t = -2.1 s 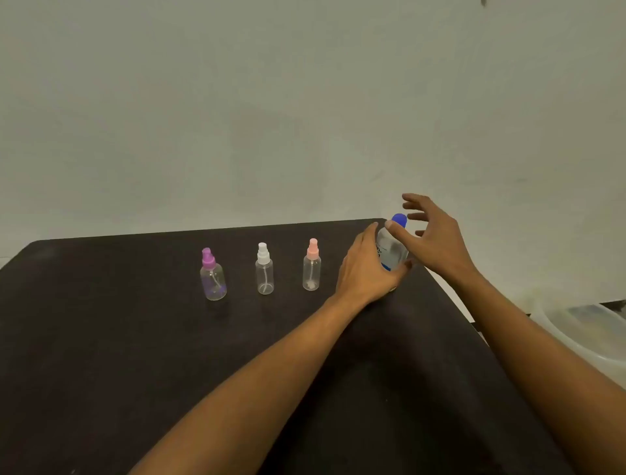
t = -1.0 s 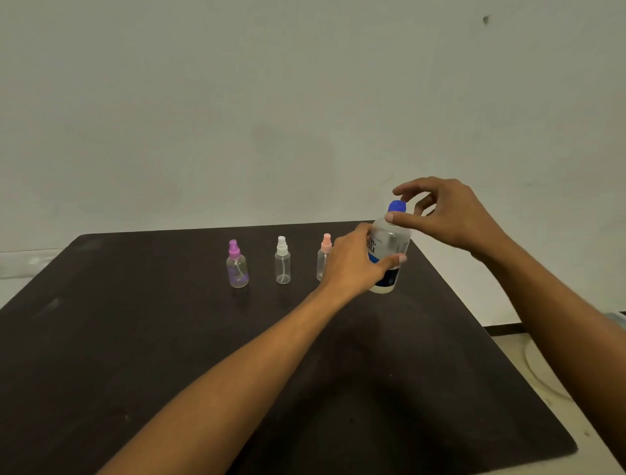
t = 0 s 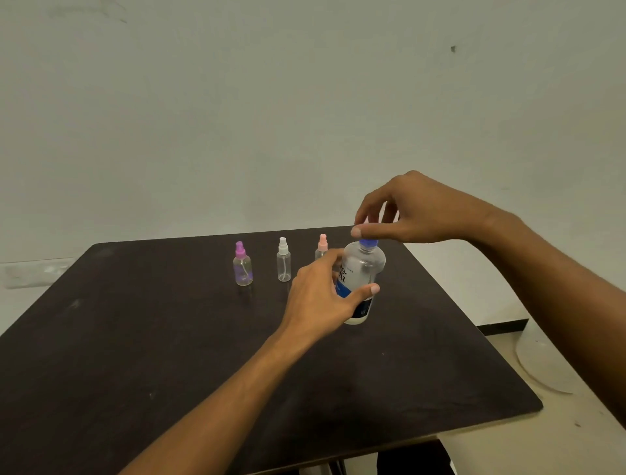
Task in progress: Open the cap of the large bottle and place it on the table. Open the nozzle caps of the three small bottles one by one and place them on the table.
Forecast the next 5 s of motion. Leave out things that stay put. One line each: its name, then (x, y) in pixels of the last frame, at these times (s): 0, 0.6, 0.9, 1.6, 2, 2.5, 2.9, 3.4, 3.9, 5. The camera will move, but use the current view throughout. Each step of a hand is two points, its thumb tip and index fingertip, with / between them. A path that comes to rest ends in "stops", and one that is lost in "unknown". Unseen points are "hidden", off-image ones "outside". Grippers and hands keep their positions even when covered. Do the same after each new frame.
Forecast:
large clear bottle with blue label: (359, 279) (362, 282) (363, 281) (363, 283) (361, 284) (364, 273) (378, 268) stops
blue cap: (368, 240) (371, 242) (372, 236) (373, 240) (391, 231) (406, 248) (408, 282) (410, 293) stops
left hand: (378, 282)/(348, 248) (380, 284)/(350, 250) (380, 283)/(351, 252) (381, 285)/(352, 254) (378, 287)/(350, 258) (378, 277)/(354, 256) (392, 272)/(367, 252) (393, 279)/(368, 255) (353, 284)/(330, 252) (328, 267)/(309, 250)
right hand: (355, 234)/(355, 227) (357, 239)/(358, 237) (368, 248)/(352, 240) (372, 252)/(357, 248) (388, 236)/(387, 224) (404, 251)/(409, 239) (406, 286)/(410, 270) (407, 297)/(411, 279) (409, 285)/(418, 262) (317, 250)/(330, 232)

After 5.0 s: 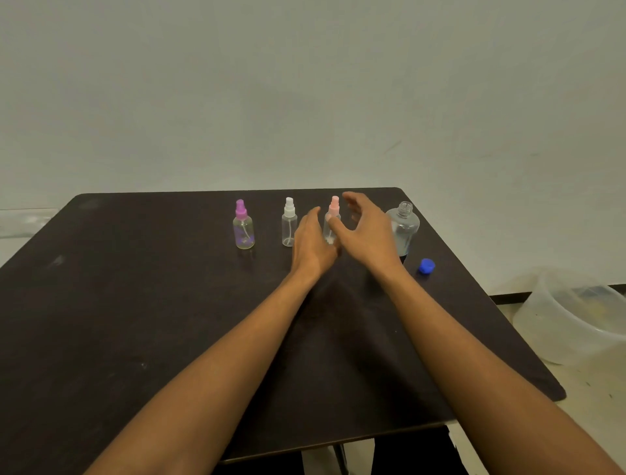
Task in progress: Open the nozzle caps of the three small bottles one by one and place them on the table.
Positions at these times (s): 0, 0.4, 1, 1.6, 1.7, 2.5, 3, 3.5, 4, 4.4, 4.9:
pink spray nozzle: (335, 205) (334, 206) (335, 202) (305, 254) (302, 256) (307, 277) (308, 266) (308, 268) (319, 253) (372, 224) (335, 290)
small clear bottle: (331, 228) (329, 227) (328, 226) (303, 291) (299, 294) (303, 303) (301, 301) (299, 301) (298, 298) (295, 296) (297, 274)
left hand: (340, 233)/(318, 213) (330, 231)/(324, 221) (331, 234)/(327, 219) (311, 294)/(299, 264) (311, 297)/(296, 267) (315, 310)/(298, 279) (312, 307)/(293, 276) (311, 309)/(293, 275) (308, 310)/(290, 279) (306, 307)/(289, 283) (305, 285)/(293, 268)
right hand: (330, 214)/(345, 194) (326, 219)/(340, 207) (327, 221)/(335, 211) (295, 283)/(305, 259) (291, 277)/(305, 256) (303, 293)/(294, 287) (295, 284)/(298, 282) (292, 283)/(295, 278) (326, 267)/(305, 262) (370, 239)/(359, 228) (327, 292)/(334, 286)

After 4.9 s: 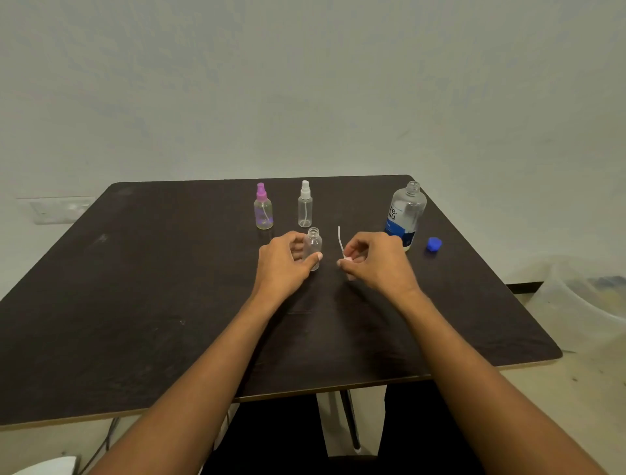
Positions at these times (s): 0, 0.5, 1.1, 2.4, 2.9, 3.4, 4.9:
pink spray nozzle: (348, 261) (337, 270) (337, 273) (329, 272) stops
white spray nozzle: (305, 189) (305, 189) (305, 189) (305, 189) (305, 187) (300, 167) (256, 222)
small clear bottle: (305, 213) (305, 213) (305, 213) (305, 213) (304, 209) (299, 194) (259, 257)
left hand: (321, 256)/(309, 242) (320, 259)/(308, 245) (321, 265)/(305, 244) (308, 210)/(292, 188) (309, 210)/(302, 202) (304, 192)/(299, 184) (267, 257)/(253, 235)
right hand: (340, 263)/(347, 257) (328, 268)/(333, 263) (326, 267)/(335, 262) (312, 191)/(321, 182) (297, 196)/(306, 190) (293, 177)/(302, 171) (241, 238)/(252, 235)

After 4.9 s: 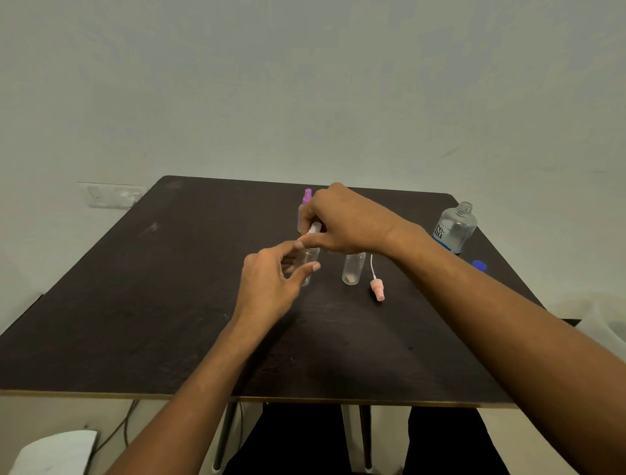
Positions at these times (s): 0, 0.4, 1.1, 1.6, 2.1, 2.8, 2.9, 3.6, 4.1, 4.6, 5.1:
white spray nozzle: (315, 228) (307, 224) (314, 224) (312, 228) (311, 229) (358, 212) (363, 225) (329, 294) (327, 291) stops
small clear bottle: (308, 261) (305, 259) (308, 259) (306, 260) (302, 263) (291, 264) (293, 265) (307, 266) stops
left hand: (318, 263)/(304, 240) (313, 260)/(300, 239) (318, 261)/(303, 242) (314, 262)/(301, 241) (313, 266)/(299, 243) (303, 271)/(293, 251) (304, 271)/(295, 251) (316, 271)/(308, 256) (317, 272)/(309, 253) (313, 279)/(298, 247) (312, 279)/(291, 245)
right hand: (297, 241)/(307, 240) (294, 240)/(297, 232) (287, 231)/(306, 228) (291, 239)/(292, 222) (306, 242)/(296, 235) (355, 220)/(342, 208) (356, 231)/(348, 217) (317, 292)/(330, 289) (313, 286)/(327, 282) stops

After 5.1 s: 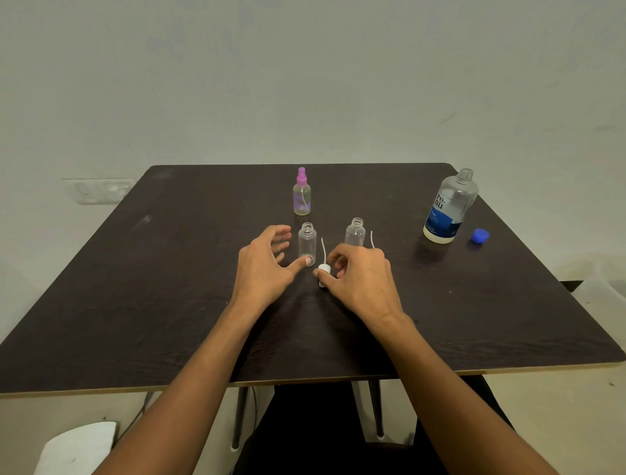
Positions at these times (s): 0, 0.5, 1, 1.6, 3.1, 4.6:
purple spray nozzle: (301, 176) (301, 176) (301, 176) (301, 175) (250, 172) (263, 152)
small purple-tinted bottle: (301, 200) (301, 200) (301, 200) (302, 198) (252, 213) (235, 238)
left hand: (312, 260)/(288, 227) (298, 224)/(281, 188) (305, 201)/(291, 171) (314, 200)/(298, 184) (266, 207)/(248, 188) (250, 239)/(231, 216)
right hand: (315, 268)/(330, 261) (363, 207)/(371, 197) (359, 192)/(365, 181) (303, 173)/(313, 166) (239, 185)/(238, 175) (260, 170)/(246, 166)

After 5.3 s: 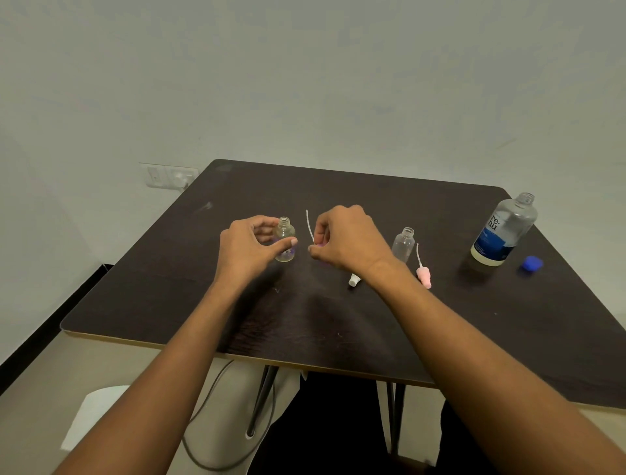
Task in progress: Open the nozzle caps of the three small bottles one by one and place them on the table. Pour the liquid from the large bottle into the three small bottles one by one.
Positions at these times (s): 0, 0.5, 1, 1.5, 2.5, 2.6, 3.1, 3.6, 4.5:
purple spray nozzle: (318, 246) (307, 276) (306, 275) (306, 274) hidden hidden (310, 270) stops
left hand: (298, 242)/(282, 224) (297, 246)/(285, 227) (295, 250)/(284, 223) (296, 254)/(277, 217) (398, 280)/(386, 236) (407, 280)/(394, 237) (424, 264)/(405, 228) (419, 252)/(398, 230) (417, 248)/(401, 232)
right hand: (314, 251)/(321, 249) (302, 264)/(309, 263) (301, 260)/(308, 263) (298, 256)/(308, 254) (517, 285)/(514, 271) (524, 288)/(523, 273) (537, 268)/(540, 256) (500, 233)/(543, 207) (493, 232)/(520, 220)

